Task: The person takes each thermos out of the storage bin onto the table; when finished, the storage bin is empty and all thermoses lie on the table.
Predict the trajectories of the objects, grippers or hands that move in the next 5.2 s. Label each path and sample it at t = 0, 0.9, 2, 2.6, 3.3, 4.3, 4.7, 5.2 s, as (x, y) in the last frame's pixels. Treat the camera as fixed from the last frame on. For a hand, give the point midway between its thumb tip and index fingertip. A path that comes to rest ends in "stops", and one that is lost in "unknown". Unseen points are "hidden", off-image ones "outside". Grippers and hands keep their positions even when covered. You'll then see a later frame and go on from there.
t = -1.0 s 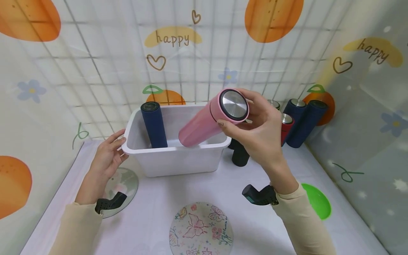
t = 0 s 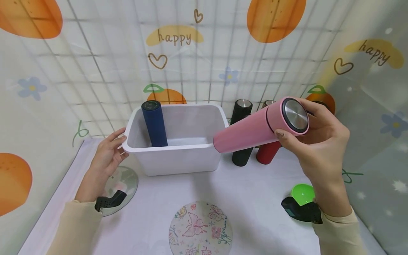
pink thermos: (256, 130) (272, 137) (294, 154) (301, 151) (297, 146) (294, 138) stops
right hand: (284, 116) (300, 132) (317, 145) (317, 139) (314, 132) (305, 123) (305, 123) (313, 123)

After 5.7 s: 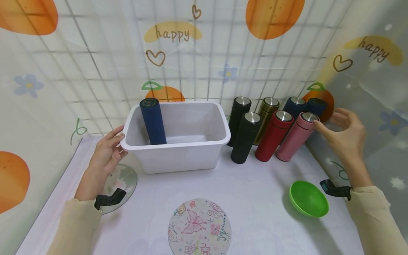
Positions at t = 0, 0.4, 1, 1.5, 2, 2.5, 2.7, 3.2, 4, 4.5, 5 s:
right hand: (323, 115) (307, 115) (279, 122) (258, 124) (245, 120) (233, 115) (230, 112) (214, 102) (188, 100) (167, 102) (159, 103)

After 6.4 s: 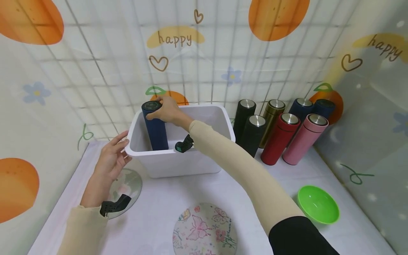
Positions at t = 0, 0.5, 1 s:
dark blue thermos with black top: (156, 126) (156, 112) (166, 109)
right hand: (149, 110) (148, 95) (161, 90)

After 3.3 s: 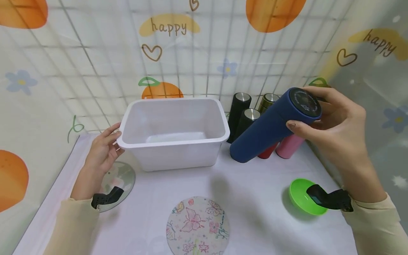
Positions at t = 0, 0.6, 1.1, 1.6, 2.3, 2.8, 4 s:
dark blue thermos with black top: (272, 127) (302, 139) (310, 145) (322, 147) (328, 144) (323, 138) (320, 137)
right hand: (293, 110) (321, 123) (327, 127) (339, 127) (344, 127) (339, 122) (331, 120)

